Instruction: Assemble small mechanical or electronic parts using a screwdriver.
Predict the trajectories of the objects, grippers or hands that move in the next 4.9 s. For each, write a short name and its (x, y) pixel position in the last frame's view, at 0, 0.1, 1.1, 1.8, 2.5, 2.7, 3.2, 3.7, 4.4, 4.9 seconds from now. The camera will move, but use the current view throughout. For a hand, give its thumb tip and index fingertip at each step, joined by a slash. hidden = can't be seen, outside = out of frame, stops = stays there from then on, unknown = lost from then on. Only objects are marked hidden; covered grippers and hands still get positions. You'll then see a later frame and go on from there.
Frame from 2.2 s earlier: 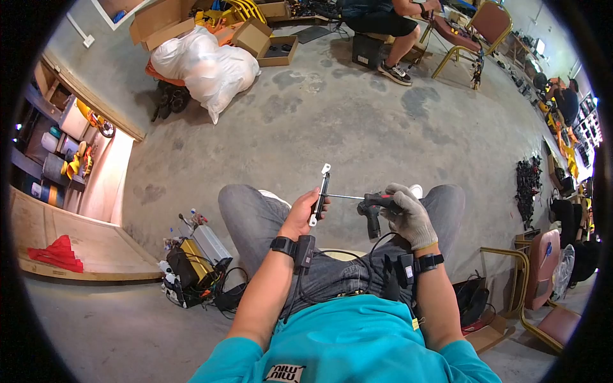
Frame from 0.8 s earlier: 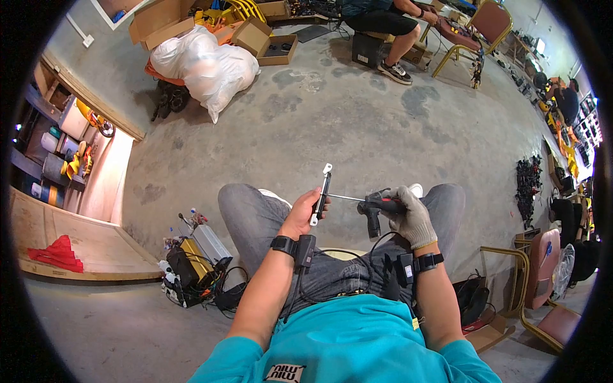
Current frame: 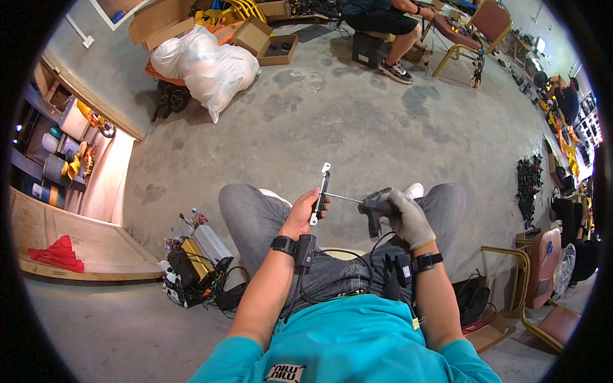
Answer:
right hand: (391, 193)/(381, 202) (402, 186)/(388, 193) (402, 186)/(389, 195) (397, 189)/(384, 198) (391, 195)/(382, 202) (393, 192)/(384, 201) (390, 196)/(381, 203) (387, 198)/(378, 201) (395, 191)/(385, 191) (388, 198)/(380, 197)

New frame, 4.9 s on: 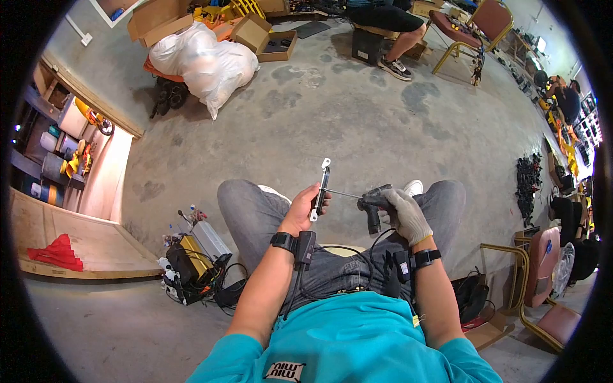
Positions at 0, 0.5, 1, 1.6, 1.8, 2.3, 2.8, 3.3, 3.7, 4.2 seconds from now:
black wired part with metal bracket: (321, 190) (322, 190) (322, 190) (321, 190) (322, 190) (322, 190) (323, 190) (321, 190) (335, 201) (348, 217)
red and black screwdriver: (367, 199) (368, 195) (369, 195) (367, 199) (369, 197) (369, 197) (369, 193) (373, 190) (383, 179) (378, 189)
right hand: (388, 194)/(380, 192) (391, 190)/(383, 189) (395, 186)/(386, 187) (389, 194)/(382, 192) (389, 193)/(382, 190) (391, 192)/(384, 188) (394, 191)/(387, 185) (396, 189)/(387, 189) (384, 198)/(379, 187) (372, 209)/(370, 198)

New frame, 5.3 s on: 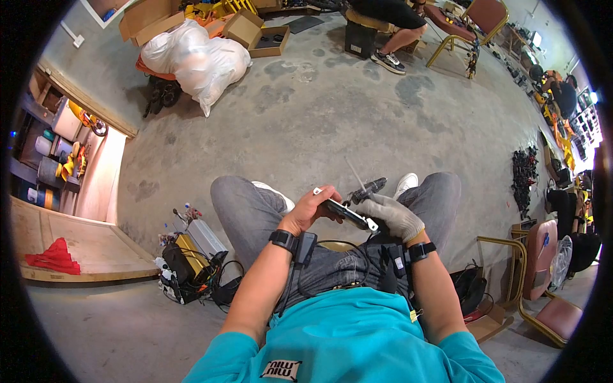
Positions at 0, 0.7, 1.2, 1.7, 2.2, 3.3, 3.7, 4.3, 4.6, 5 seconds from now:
black wired part with metal bracket: (346, 212) (345, 208) (355, 192) (354, 193) (353, 193) (356, 191) stops
red and black screwdriver: (366, 191) (356, 201) (366, 187) (365, 188) (365, 187) (368, 185) stops
left hand: (328, 185)/(337, 200) (331, 181)/(338, 189) (349, 196)/(346, 190) (350, 197)/(347, 192) (350, 196)/(346, 193) (349, 197)/(345, 193) (325, 197)/(324, 197) (316, 188)/(315, 191) (312, 188)/(312, 190) (307, 187)/(309, 185)
right hand: (362, 206)/(357, 208) (354, 222)/(349, 216) (359, 206)/(358, 203) (358, 208)/(358, 204) (357, 208)/(359, 204) (358, 207)/(360, 204) stops

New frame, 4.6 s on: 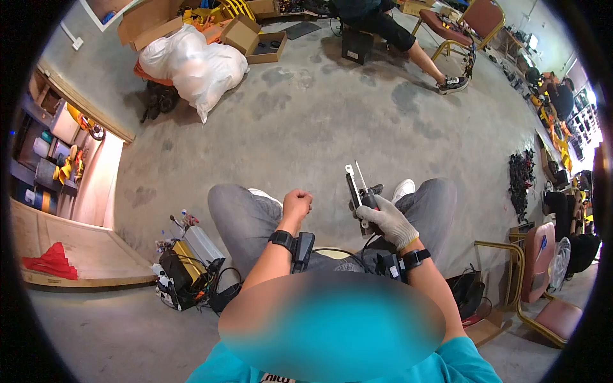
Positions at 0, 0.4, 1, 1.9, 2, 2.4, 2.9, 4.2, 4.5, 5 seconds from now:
black wired part with metal bracket: (357, 197) (356, 197) (356, 197) (384, 178) (383, 179) (344, 206) (354, 207) (312, 180) stops
red and black screwdriver: (368, 192) (367, 193) (367, 193) (394, 183) (393, 182) (362, 197) (385, 185) (377, 191) (378, 174) (365, 192)
left hand: (309, 196)/(309, 197) (304, 195)/(305, 192) (301, 192)/(304, 190) (306, 189)/(309, 187) (313, 189)/(315, 186) (326, 193)/(330, 183) (330, 200)/(337, 205) (307, 183)/(317, 185) stops
right hand: (358, 211)/(361, 212) (357, 212)/(362, 213) (357, 212)/(361, 213) (381, 189)/(378, 193) (380, 189)/(376, 192) (361, 208)/(352, 216) (375, 195)/(368, 192) (377, 206)/(381, 194) (391, 193)/(389, 182) (390, 193)/(385, 188)

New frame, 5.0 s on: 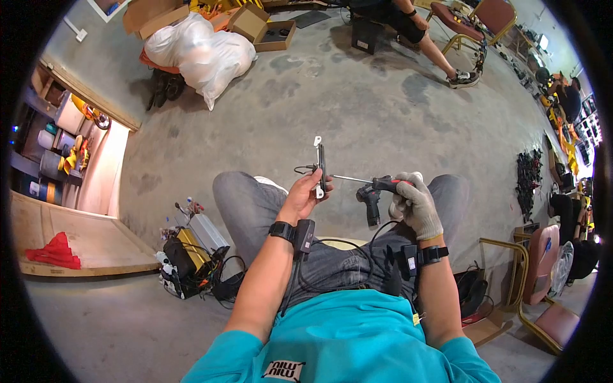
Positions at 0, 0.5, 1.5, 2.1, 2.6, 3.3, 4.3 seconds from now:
red and black screwdriver: (374, 183) (369, 188) (368, 190) (364, 193) stops
right hand: (400, 185)/(395, 179) (396, 186)/(390, 182) (397, 178)/(386, 181) (391, 186)/(381, 189) (390, 188)/(380, 190) (395, 182)/(384, 185) (390, 183)/(382, 191)

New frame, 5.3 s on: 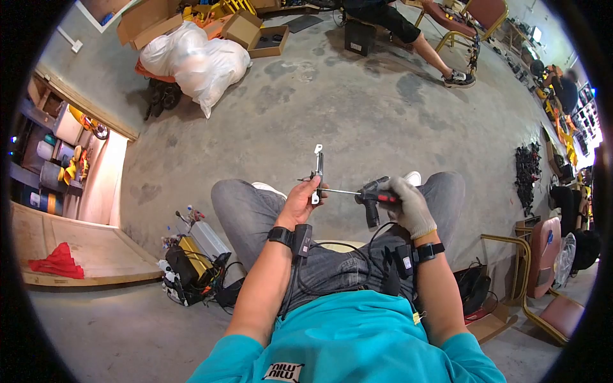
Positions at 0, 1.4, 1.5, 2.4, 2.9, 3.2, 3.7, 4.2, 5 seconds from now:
right hand: (391, 181)/(382, 191) (385, 186)/(377, 193) (391, 183)/(383, 184) (392, 182)/(384, 180) (385, 190)/(380, 186) (390, 184)/(384, 180) (385, 193)/(380, 188) stops

